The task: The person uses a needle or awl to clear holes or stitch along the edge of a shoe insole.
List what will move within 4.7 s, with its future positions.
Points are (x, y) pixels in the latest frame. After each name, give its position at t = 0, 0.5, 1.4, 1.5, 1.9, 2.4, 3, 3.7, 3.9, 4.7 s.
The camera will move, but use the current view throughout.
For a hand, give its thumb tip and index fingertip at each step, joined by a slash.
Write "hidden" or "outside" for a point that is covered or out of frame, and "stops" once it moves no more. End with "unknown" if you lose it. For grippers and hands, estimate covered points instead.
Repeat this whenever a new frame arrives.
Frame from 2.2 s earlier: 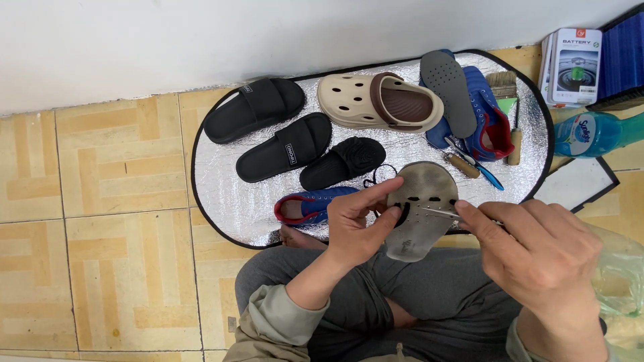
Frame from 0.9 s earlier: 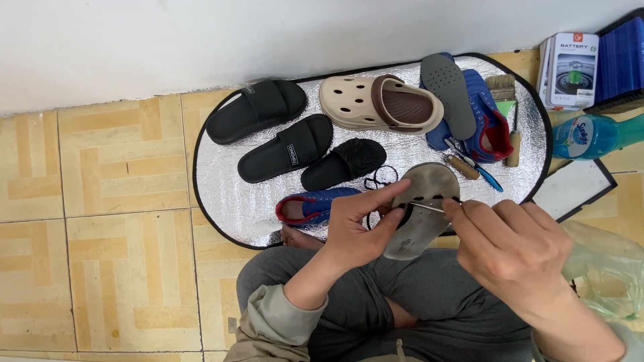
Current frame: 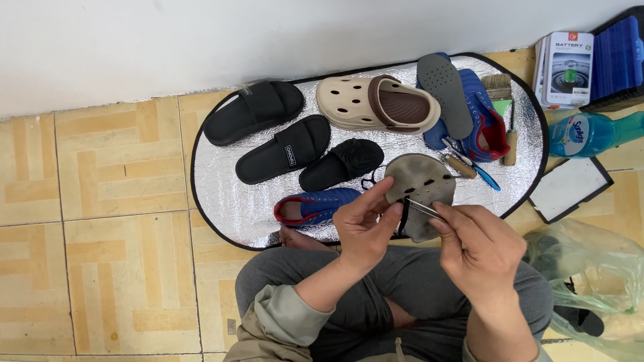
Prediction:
worn grey insole: (422, 197) (411, 234) (409, 243) (410, 241) (421, 216) (424, 214) (430, 207) (432, 206) (430, 207) (420, 229)
metal awl: (431, 211) (436, 219) (429, 226) (428, 223) (440, 210) (452, 213) (443, 213) (442, 210) (439, 207) (443, 214)
black shoelace: (404, 214) (401, 224) (404, 234) (404, 231) (404, 218) (403, 213) (408, 210) (411, 210) (411, 210) (403, 216)
left hand: (400, 211)/(392, 182) (395, 222)/(413, 196) (396, 228)/(422, 205) (397, 225)/(420, 202) (396, 214)/(405, 185) (397, 213)/(397, 178) (403, 212)/(395, 172) (406, 212)/(399, 177) (406, 212)/(401, 180) (400, 217)/(405, 176)
right hand: (439, 218)/(439, 206) (472, 221)/(449, 208) (459, 228)/(450, 214) (461, 224)/(456, 216) (480, 221)/(453, 195) (488, 210)/(474, 201) (464, 217)/(457, 201) (467, 214)/(459, 199) (466, 219)/(454, 196) (482, 226)/(457, 199)

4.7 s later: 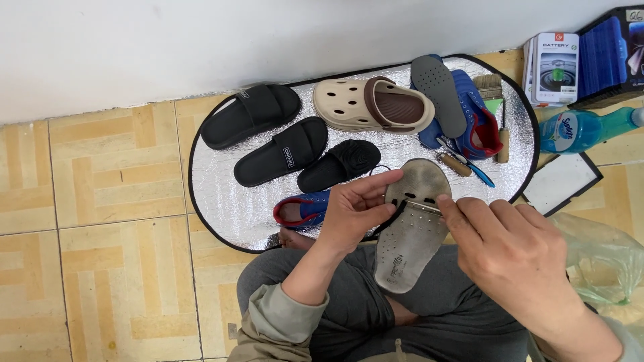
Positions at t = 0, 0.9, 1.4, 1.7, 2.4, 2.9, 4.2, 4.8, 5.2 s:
worn grey insole: (414, 225) (413, 228) (413, 230) (413, 229) (417, 216) stops

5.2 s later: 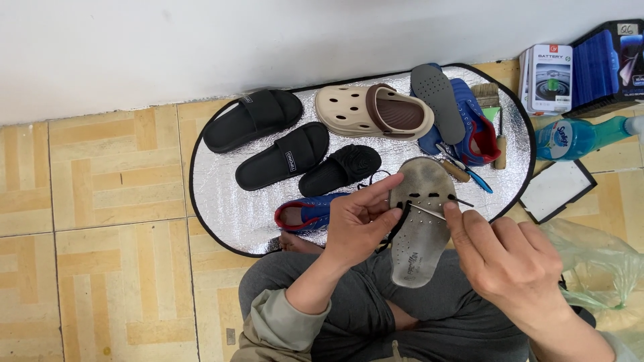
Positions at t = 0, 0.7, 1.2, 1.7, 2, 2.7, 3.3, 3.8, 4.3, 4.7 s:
right hand: (470, 214)/(455, 199) (471, 217)/(456, 199) (485, 219)/(467, 198) (472, 215)/(457, 202) (470, 208)/(463, 203) (472, 217)/(455, 201) (467, 209)/(460, 203) (469, 205)/(463, 203) (466, 207)/(458, 198) (474, 212)/(458, 201)

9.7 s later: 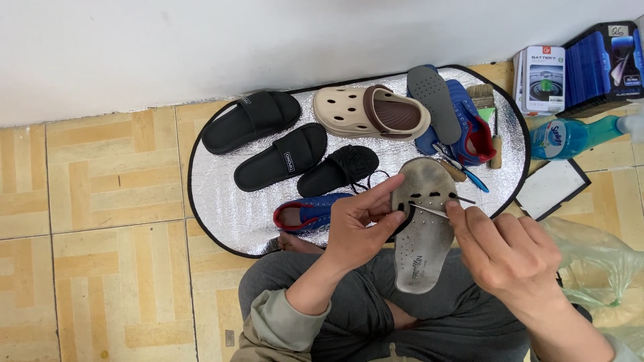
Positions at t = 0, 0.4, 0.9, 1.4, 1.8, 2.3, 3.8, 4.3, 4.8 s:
right hand: (467, 209)/(458, 200) (468, 209)/(457, 197) (476, 219)/(455, 198) (468, 206)/(460, 199) (468, 208)/(459, 200) (473, 217)/(459, 199) (465, 207)/(461, 199) stops

